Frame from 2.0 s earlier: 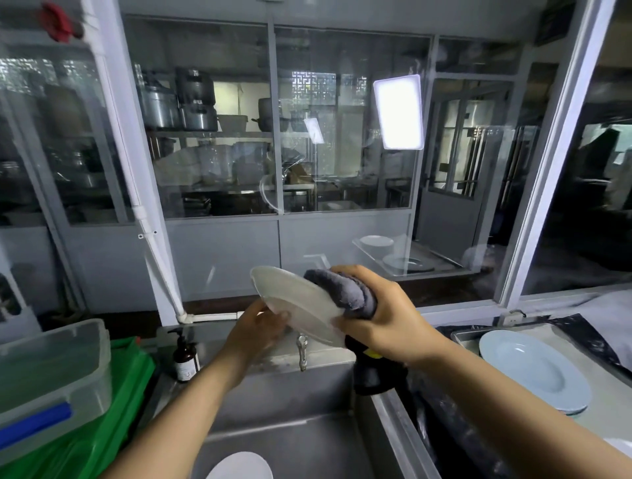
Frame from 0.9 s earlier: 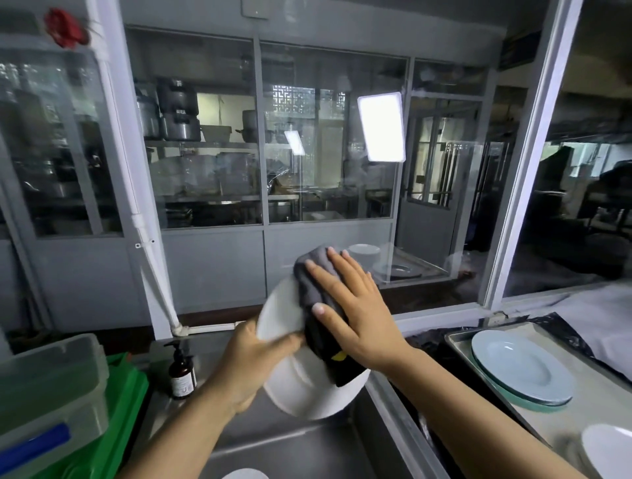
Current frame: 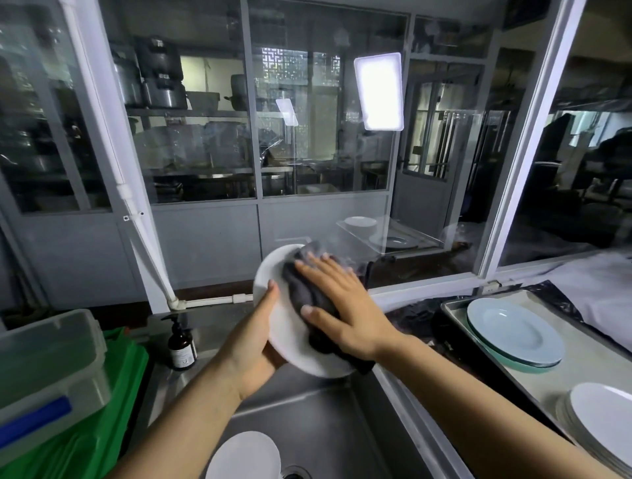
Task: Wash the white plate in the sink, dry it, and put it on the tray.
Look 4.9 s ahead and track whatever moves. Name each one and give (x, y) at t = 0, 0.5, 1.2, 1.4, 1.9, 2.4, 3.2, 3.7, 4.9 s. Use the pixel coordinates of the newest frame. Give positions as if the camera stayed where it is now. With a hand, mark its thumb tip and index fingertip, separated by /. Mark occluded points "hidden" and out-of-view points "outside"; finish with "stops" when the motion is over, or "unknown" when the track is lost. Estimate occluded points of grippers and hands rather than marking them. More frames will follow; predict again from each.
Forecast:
white plate: (301, 314) (282, 306) (294, 334) (295, 342) (305, 356) (303, 401) (330, 439) (369, 462) (467, 438)
gray cloth with yellow tag: (318, 304) (329, 331) (357, 343) (364, 335) (362, 361) (325, 463) (322, 423) (416, 469) outside
left hand: (276, 282)/(310, 283) (252, 297)/(294, 292) (249, 328)/(287, 319) (238, 328)/(279, 322) (263, 345)/(280, 360) (283, 405)/(308, 405) outside/(323, 450) outside (435, 427)/(445, 431)
right hand: (304, 304)/(299, 257) (321, 335)/(324, 286) (343, 320)/(356, 282) (342, 313)/(364, 272) (341, 345)/(351, 299) (318, 473)/(308, 406) (312, 416)/(300, 376) (408, 453)/(409, 414) outside/(511, 443)

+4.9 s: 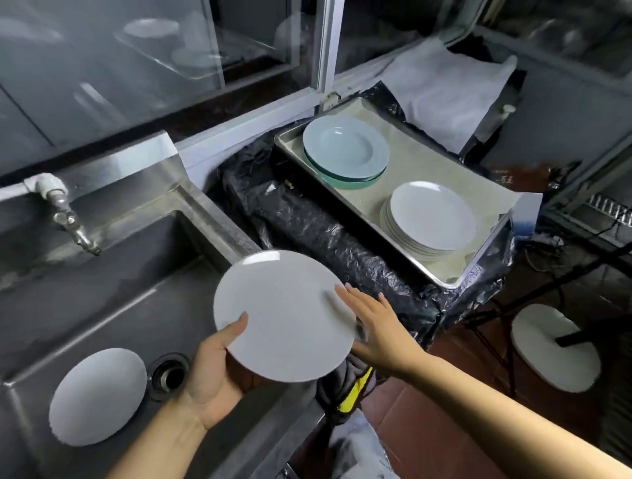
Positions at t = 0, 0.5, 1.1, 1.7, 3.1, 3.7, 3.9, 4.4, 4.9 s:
white plate: (284, 315) (411, 229) (439, 211) (432, 215) stops
gray cloth with yellow tag: (346, 385) (346, 385) (346, 385) (346, 385) (346, 385) (347, 346) (389, 274) (428, 218) (426, 194)
left hand: (251, 316)/(268, 307) (392, 208)/(387, 213) (413, 196)/(390, 192) (410, 203)/(383, 200) (329, 279)/(307, 259) (305, 300)/(287, 279) (336, 267)/(325, 244) (415, 225)/(391, 198) (420, 226)/(390, 198)
right hand: (330, 337)/(336, 282) (450, 269)/(455, 219) (465, 244)/(481, 202) (459, 246)/(472, 203) (364, 345)/(345, 304) (353, 347)/(335, 314) (403, 287)/(386, 250) (437, 220)/(420, 201) (430, 194)/(413, 187)

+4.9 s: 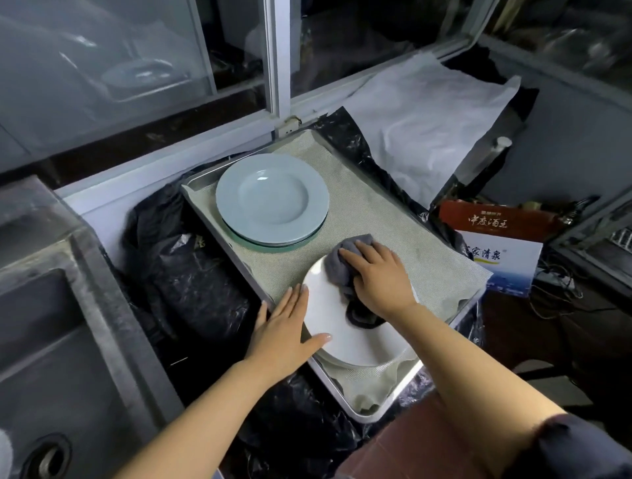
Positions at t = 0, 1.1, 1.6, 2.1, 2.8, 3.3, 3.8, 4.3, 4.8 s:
white plate: (4, 454) (4, 454) (4, 454) (4, 454) (4, 454) outside outside outside outside
gray cloth with yellow tag: (354, 277) (184, 475) outside outside hidden hidden hidden hidden hidden
left hand: (330, 331)/(304, 281) outside/(153, 419) outside outside outside outside outside outside outside
right hand: (358, 277)/(344, 260) (204, 466)/(178, 431) outside/(164, 467) outside/(30, 446) outside outside outside/(1, 422) outside outside

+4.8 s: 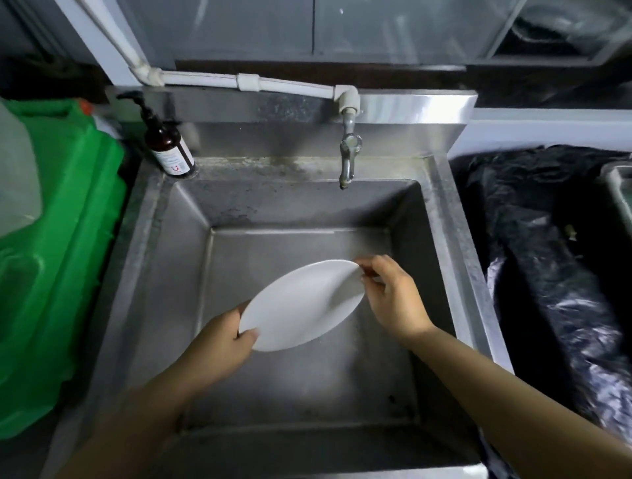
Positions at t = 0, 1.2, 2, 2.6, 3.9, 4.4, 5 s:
white plate: (302, 305) (395, 345) outside outside hidden hidden hidden
gray cloth with yellow tag: hidden (559, 471) outside hidden hidden hidden hidden
left hand: (258, 325)/(262, 304) (370, 415)/(372, 370) outside/(587, 442) outside outside outside/(570, 387) unknown
right hand: (364, 279)/(352, 264) (523, 437)/(518, 380) outside outside unknown

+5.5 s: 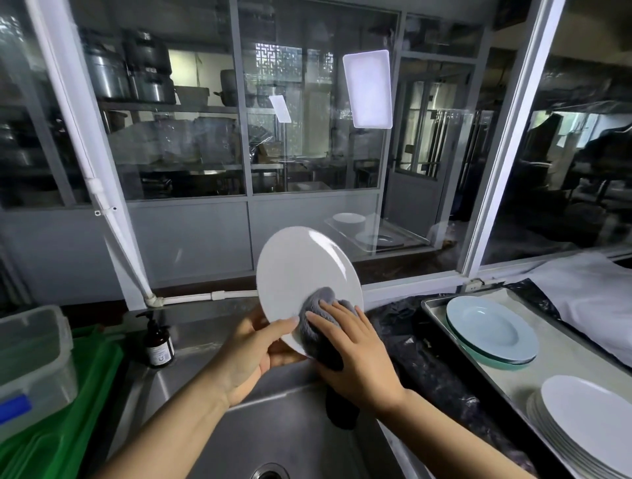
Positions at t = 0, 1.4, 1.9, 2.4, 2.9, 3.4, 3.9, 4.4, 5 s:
white plate: (308, 290) (311, 325) (321, 341) (325, 333) (323, 343) (299, 341) (305, 348) (297, 357) (283, 363)
gray cloth with yellow tag: (327, 341) (362, 320) (331, 311) (356, 311) (321, 327) (332, 366) (328, 381) (347, 364) (320, 381)
left hand: (296, 324)/(300, 303) (302, 340)/(301, 323) (318, 338)/(319, 324) (298, 304)/(314, 312) (293, 302)/(321, 308) (265, 324)/(298, 325) (261, 344)/(304, 341) (248, 342)/(280, 336) (249, 351)/(266, 365)
right hand: (312, 357)/(309, 311) (353, 295)/(368, 260) (319, 284)/(314, 251) (344, 281)/(355, 245) (299, 330)/(292, 283) (326, 348)/(325, 315) (311, 402)/(304, 364) (335, 348)/(346, 307) (299, 377)/(314, 316)

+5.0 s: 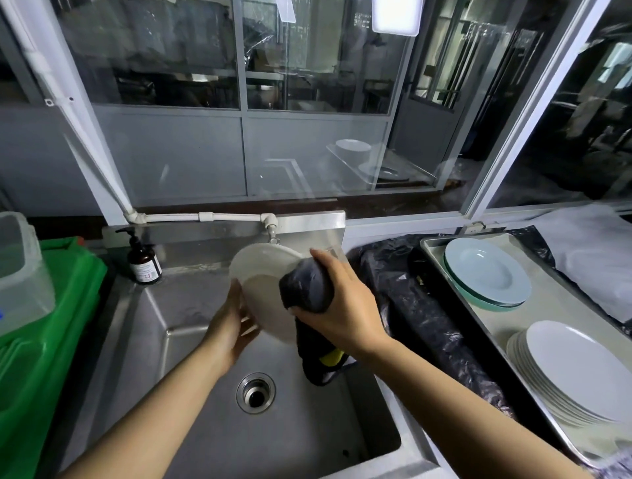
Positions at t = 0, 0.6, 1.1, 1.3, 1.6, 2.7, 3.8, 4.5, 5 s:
white plate: (274, 292) (253, 302) (252, 308) (268, 330) (283, 349) (358, 404) (619, 367) (590, 365) (586, 366)
gray cloth with yellow tag: (313, 314) (290, 333) (257, 332) (247, 317) (296, 317) (419, 435) hidden hidden hidden
left hand: (236, 277)/(255, 291) (248, 320)/(260, 310) (235, 350)/(261, 320) (235, 372)/(267, 339) (255, 392)/(285, 349) (336, 423)/(349, 407) (585, 351)/(561, 326) (557, 353)/(536, 325) (553, 356)/(529, 329)
right hand: (290, 308)/(311, 245) (271, 326)/(296, 284) (245, 329)/(239, 290) (234, 315)/(228, 279) (280, 325)/(288, 280) (400, 448)/(414, 407) outside outside (620, 415)/outside

